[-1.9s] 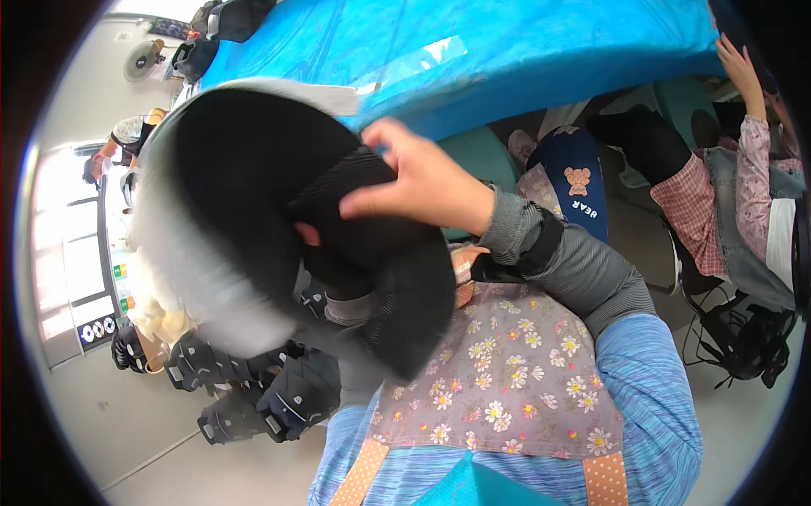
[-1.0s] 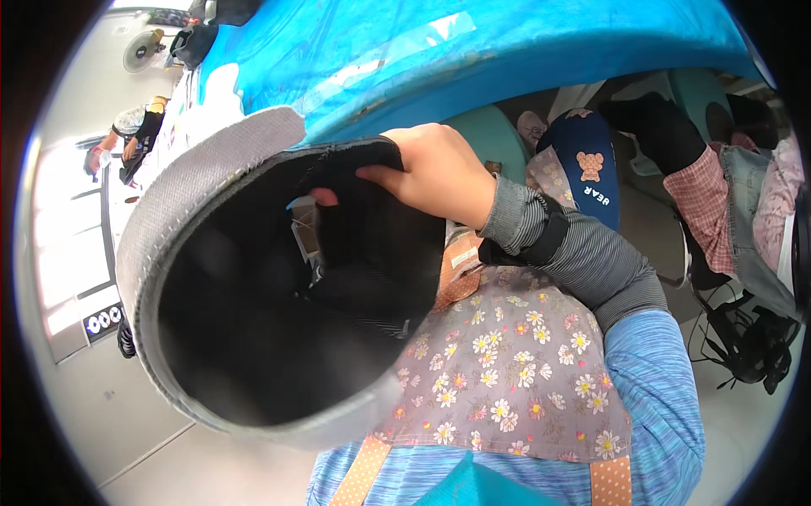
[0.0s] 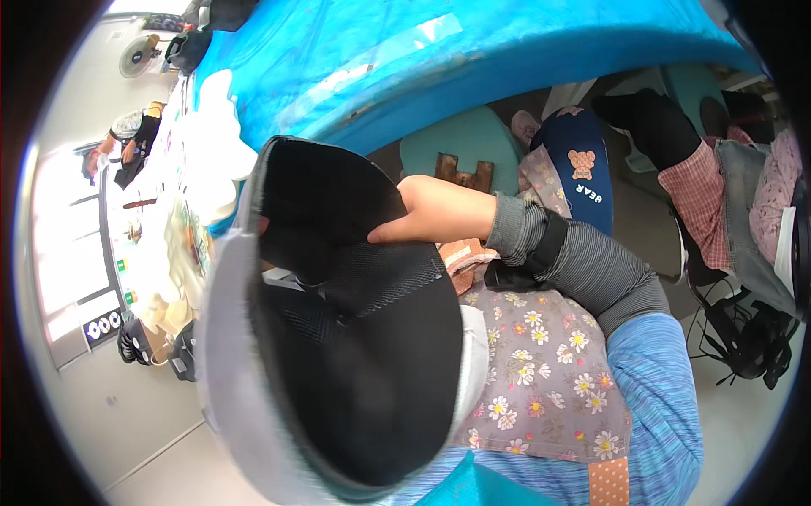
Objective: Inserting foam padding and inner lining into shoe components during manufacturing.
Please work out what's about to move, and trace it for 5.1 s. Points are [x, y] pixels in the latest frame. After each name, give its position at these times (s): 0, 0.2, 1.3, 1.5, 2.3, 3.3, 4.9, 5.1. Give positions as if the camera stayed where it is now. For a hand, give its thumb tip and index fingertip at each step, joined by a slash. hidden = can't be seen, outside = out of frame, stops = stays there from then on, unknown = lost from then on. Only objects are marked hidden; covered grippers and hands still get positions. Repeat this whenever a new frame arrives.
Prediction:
black shoe upper with grey edge: [336, 316] [378, 201] [481, 71] [367, 122] [213, 305] [295, 388] [288, 405] [288, 405]
left hand: [223, 196]/[242, 141] [324, 189]/[326, 127] [388, 232]/[302, 144] [331, 192]/[315, 173] [238, 330]/[224, 329] [237, 382]/[237, 393] [227, 353]/[226, 358] [215, 345]/[215, 349]
right hand: [380, 238]/[390, 227] [391, 176]/[370, 172] [426, 118]/[414, 88] [436, 115]/[421, 93] [536, 79]/[529, 81] [536, 85]/[529, 87] [467, 110]/[464, 116] [483, 112]/[481, 117]

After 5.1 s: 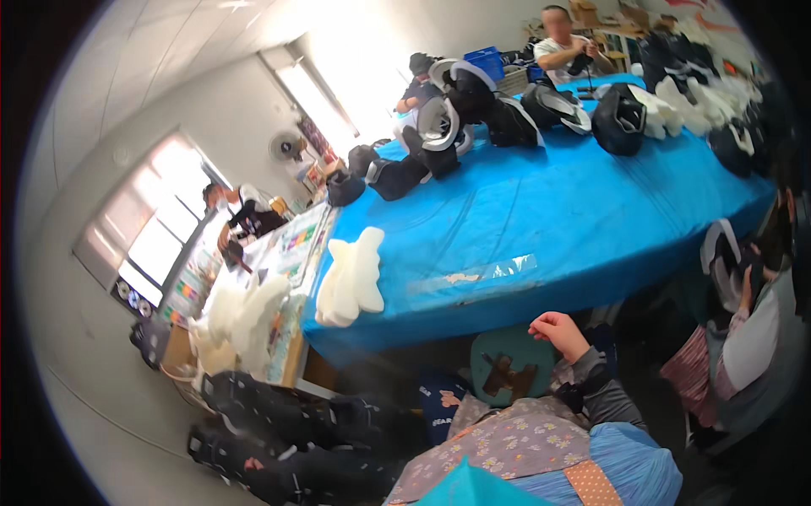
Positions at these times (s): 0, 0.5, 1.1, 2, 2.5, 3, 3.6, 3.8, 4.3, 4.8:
black shoe upper with grey lining: hidden hidden hidden [597, 261] [593, 314] [609, 315] [619, 294] [582, 239] [476, 256] [476, 256]
left hand: [254, 403]/[249, 406] [321, 378]/[317, 383] [264, 440]/[270, 454] [407, 409]/[389, 418] [374, 398]/[369, 409] [394, 386]/[390, 398] [410, 388]/[404, 400] [407, 394]/[403, 405] [394, 409]/[395, 421] [392, 407]/[385, 416]
right hand: [533, 320]/[530, 324] [534, 352]/[553, 348] [697, 394]/[719, 402] [583, 351]/[602, 349] [591, 305]/[604, 283] [617, 316]/[628, 293] [639, 284]/[643, 238] [574, 215]/[572, 182] [414, 226]/[433, 209] [502, 246]/[530, 245]

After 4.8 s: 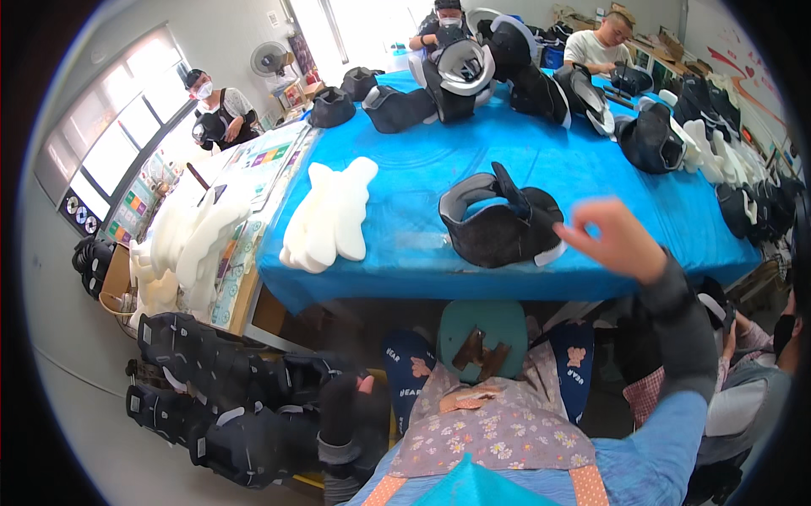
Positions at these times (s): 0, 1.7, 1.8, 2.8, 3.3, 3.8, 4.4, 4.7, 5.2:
white foam padding piece: [340, 209] [340, 200] [342, 197] [490, 325] [498, 342] [498, 347] [503, 344] [502, 344] [511, 308]
left hand: [369, 375]/[360, 384] [350, 238]/[345, 220] [349, 234]/[343, 222] [427, 272]/[420, 251] [486, 304]/[502, 286] [489, 317]/[507, 297] [495, 313]/[507, 290] [497, 318]/[509, 296] [455, 288]/[474, 280]
right hand: [564, 229]/[590, 237] [523, 375]/[535, 379] [523, 375]/[535, 379] [543, 348]/[546, 302] [518, 333]/[524, 304] [514, 335]/[524, 304] [519, 335]/[529, 306] [517, 334]/[530, 303] [532, 307]/[536, 277]

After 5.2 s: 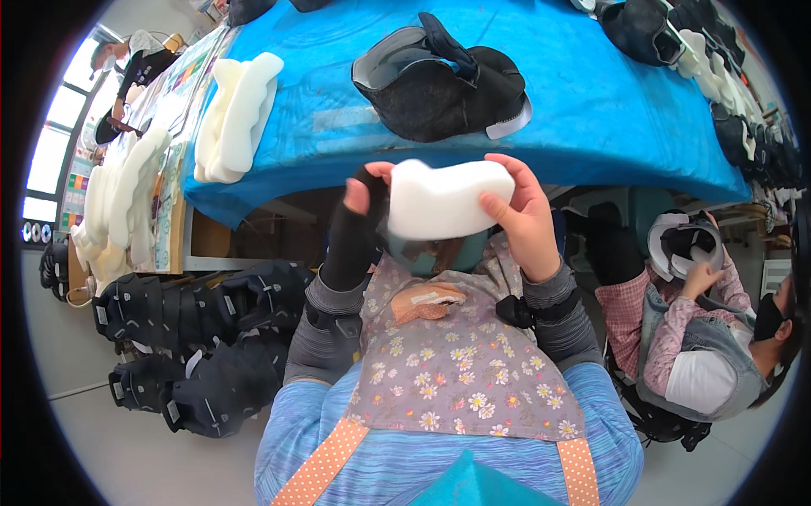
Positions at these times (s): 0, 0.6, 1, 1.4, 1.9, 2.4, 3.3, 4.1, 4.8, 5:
black shoe upper with grey lining: [440, 90] [422, 100] [436, 128] [458, 123] [460, 118] [461, 118] [454, 119] [440, 120] stops
white foam padding piece: [446, 200] [350, 34] [351, 62] [441, 105] [423, 120] [427, 117] [411, 115] [392, 112] [390, 96] [400, 84]
left hand: [368, 177]/[399, 163] [344, 72]/[337, 60] [385, 135]/[359, 99] [402, 146]/[368, 107] [407, 146]/[371, 107] [406, 144]/[371, 107] [397, 130]/[370, 107] [380, 108]/[357, 105] [376, 95]/[361, 67] [393, 86]/[395, 47]
right hand: [478, 197]/[484, 157] [403, 22]/[402, 2] [388, 44]/[389, 23] [471, 111]/[464, 72] [455, 121]/[442, 91] [458, 121]/[448, 87] [438, 113]/[428, 81] [411, 108]/[423, 83] [410, 88]/[422, 79] [410, 81]/[422, 74]

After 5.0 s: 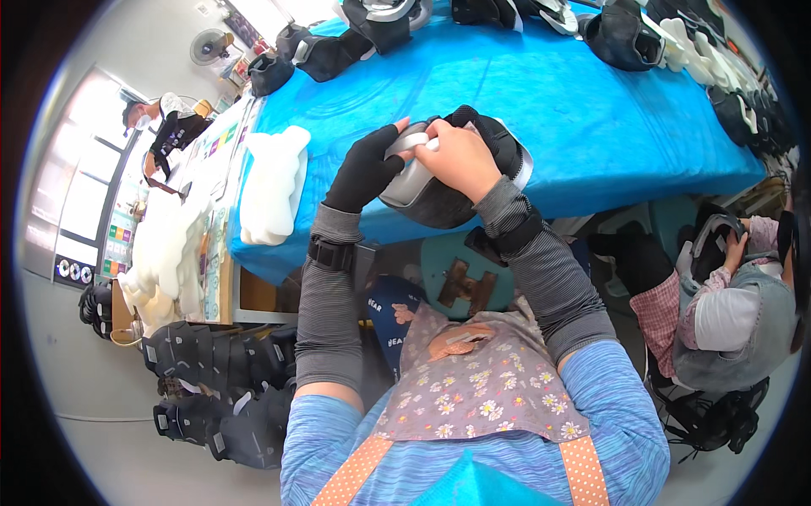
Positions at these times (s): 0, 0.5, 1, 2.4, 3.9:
white foam padding piece: [412, 148] [412, 146] [412, 144] [398, 160] [406, 156]
left hand: [406, 151]/[401, 116] [403, 147]/[408, 132] [412, 141]/[412, 128] [381, 200]/[384, 174] [416, 195]/[410, 174]
right hand: [420, 145]/[429, 136] [415, 145]/[425, 139] [417, 138]/[430, 133] [422, 148]/[420, 139] [433, 167]/[427, 156]

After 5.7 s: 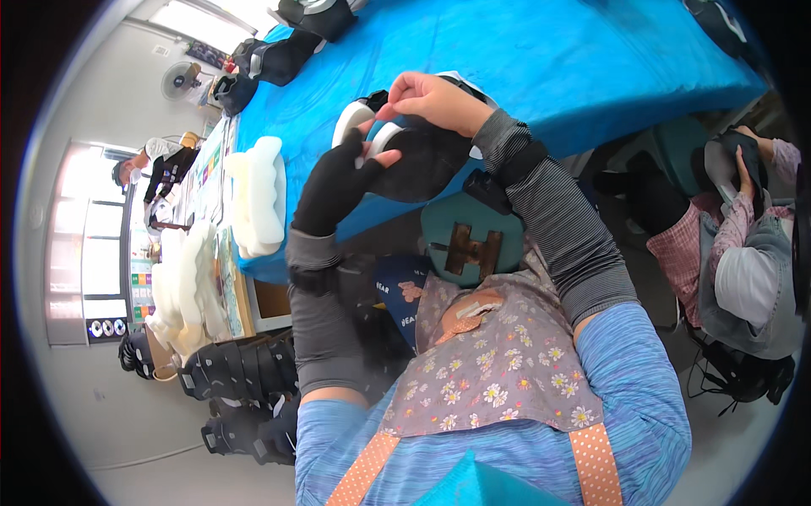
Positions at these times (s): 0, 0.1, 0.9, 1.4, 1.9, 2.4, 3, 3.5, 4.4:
black shoe upper with grey lining: [418, 144] [425, 139] [425, 126] [417, 116] [424, 119] [385, 160] [404, 139] [390, 144] [393, 147]
white foam padding piece: [362, 129] [367, 122] [357, 138] [343, 141] [371, 159] [351, 136] [366, 115] [352, 118] hidden
left hand: [401, 145]/[387, 140] [401, 155]/[382, 146] [388, 189]/[370, 162] [435, 132]/[400, 112] [443, 148]/[432, 137] [422, 135]/[419, 111] [387, 216]/[369, 193] [409, 198]/[395, 189] [309, 183]/[320, 188]
right hand: [394, 101]/[392, 101] [394, 100]/[393, 100] [369, 137]/[375, 136] [460, 80]/[474, 97] [401, 136]/[433, 149] [400, 199]/[419, 191] [434, 101]/[444, 97] [450, 156]/[450, 177] [465, 168]/[474, 183]

